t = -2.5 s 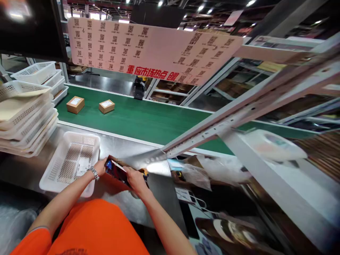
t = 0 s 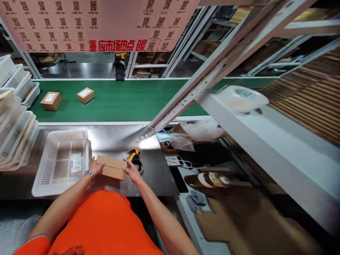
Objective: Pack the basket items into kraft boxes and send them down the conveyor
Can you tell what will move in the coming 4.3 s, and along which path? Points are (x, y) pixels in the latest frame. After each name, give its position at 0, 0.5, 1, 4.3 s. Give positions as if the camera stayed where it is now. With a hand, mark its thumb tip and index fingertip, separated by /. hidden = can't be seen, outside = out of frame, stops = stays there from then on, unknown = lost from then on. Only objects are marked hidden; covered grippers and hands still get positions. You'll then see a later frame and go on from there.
small kraft cardboard box: (112, 169) (114, 170) (117, 172) (121, 172)
yellow and black tape dispenser: (135, 160) (135, 159) (125, 162) (147, 163)
right hand: (121, 166)/(121, 159) (129, 167)/(128, 160) (136, 159)/(132, 158) (130, 155)/(132, 154)

